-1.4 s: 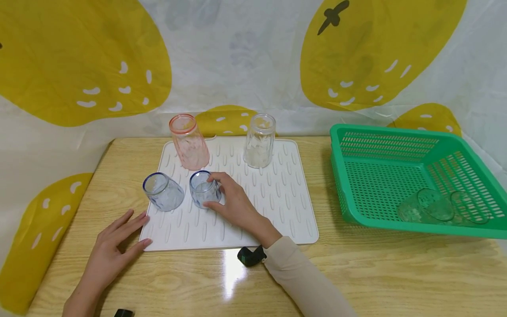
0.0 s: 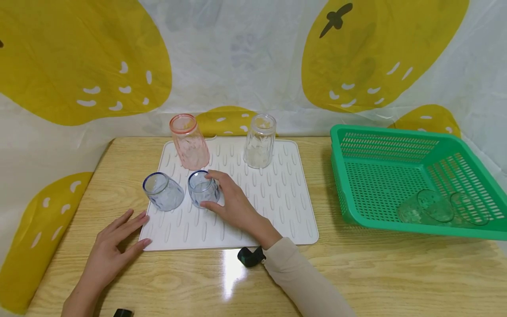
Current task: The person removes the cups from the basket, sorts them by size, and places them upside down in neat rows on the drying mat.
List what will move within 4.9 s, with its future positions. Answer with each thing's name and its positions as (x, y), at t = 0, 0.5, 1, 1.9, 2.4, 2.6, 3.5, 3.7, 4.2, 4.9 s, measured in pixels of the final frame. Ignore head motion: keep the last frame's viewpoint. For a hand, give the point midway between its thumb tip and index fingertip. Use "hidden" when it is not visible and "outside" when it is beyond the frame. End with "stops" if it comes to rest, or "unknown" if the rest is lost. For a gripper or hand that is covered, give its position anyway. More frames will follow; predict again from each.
right hand: (208, 191) (216, 186) (253, 189) (332, 181) (373, 180) (387, 181) (429, 190) (428, 192) (427, 199) (425, 203)

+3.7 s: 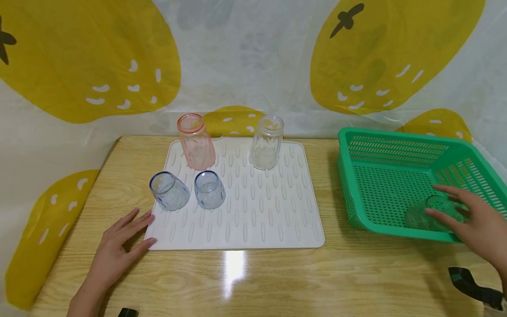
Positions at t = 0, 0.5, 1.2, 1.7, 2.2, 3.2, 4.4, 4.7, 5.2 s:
small green glass: (425, 214) (425, 214) (427, 213) (429, 206) (431, 191) (398, 176) (322, 189) (299, 198) (272, 213)
right hand: (438, 198) (436, 205) (434, 209) (442, 198) (449, 183) (424, 174) (346, 190) (322, 198) (293, 213)

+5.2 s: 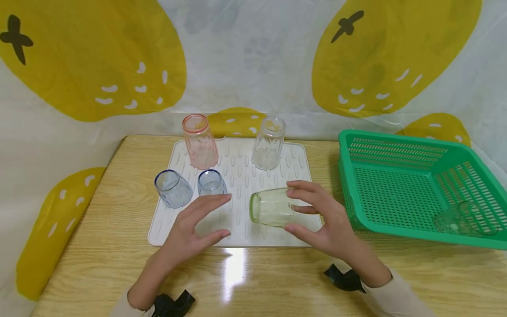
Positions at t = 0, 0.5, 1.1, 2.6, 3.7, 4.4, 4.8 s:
small green glass: (273, 208) (259, 216) (259, 220) (256, 219) (267, 181) (260, 174) (259, 173)
left hand: (233, 218) (247, 217) (253, 221) (256, 220) (163, 220) (157, 223) (160, 227)
right hand: (293, 211) (281, 221) (280, 221) (260, 232) (276, 185) (270, 178) (270, 175)

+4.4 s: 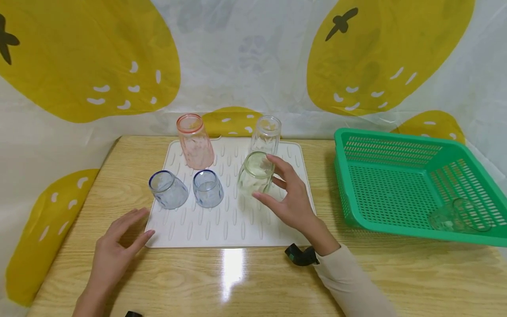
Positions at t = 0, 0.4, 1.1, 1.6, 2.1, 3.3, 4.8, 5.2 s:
small green glass: (256, 173) (255, 172) (250, 178) (249, 181) (245, 187) stops
right hand: (266, 177) (266, 174) (260, 178) (258, 182) (253, 189) (251, 190) (249, 189) (259, 179)

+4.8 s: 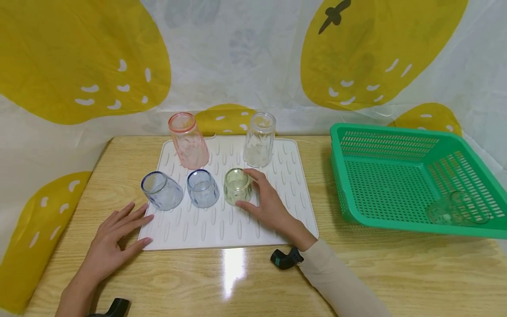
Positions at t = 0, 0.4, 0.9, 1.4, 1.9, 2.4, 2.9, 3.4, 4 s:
right hand: (245, 188) (254, 177) (296, 177) (346, 176) (390, 175) (426, 179) (452, 186) (460, 188) (459, 186)

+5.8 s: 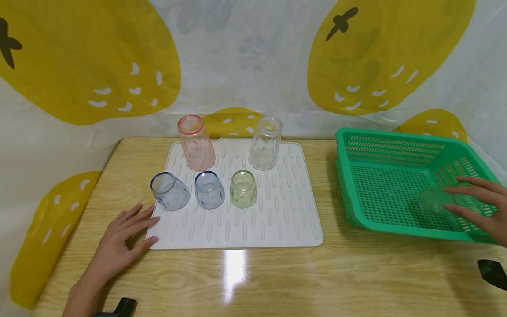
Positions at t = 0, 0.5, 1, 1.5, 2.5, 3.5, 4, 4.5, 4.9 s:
small green glass: (442, 200) (432, 188) (409, 183) (362, 189) (283, 230) (261, 238) (259, 237) (258, 242) (257, 244)
left hand: (161, 231) (153, 222) (154, 219) (193, 230) (247, 234) (256, 239) (256, 238) (259, 244) (262, 247)
right hand: (459, 200) (451, 192) (432, 193) (384, 204) (302, 248) (282, 256) (275, 245) (260, 258) (261, 260)

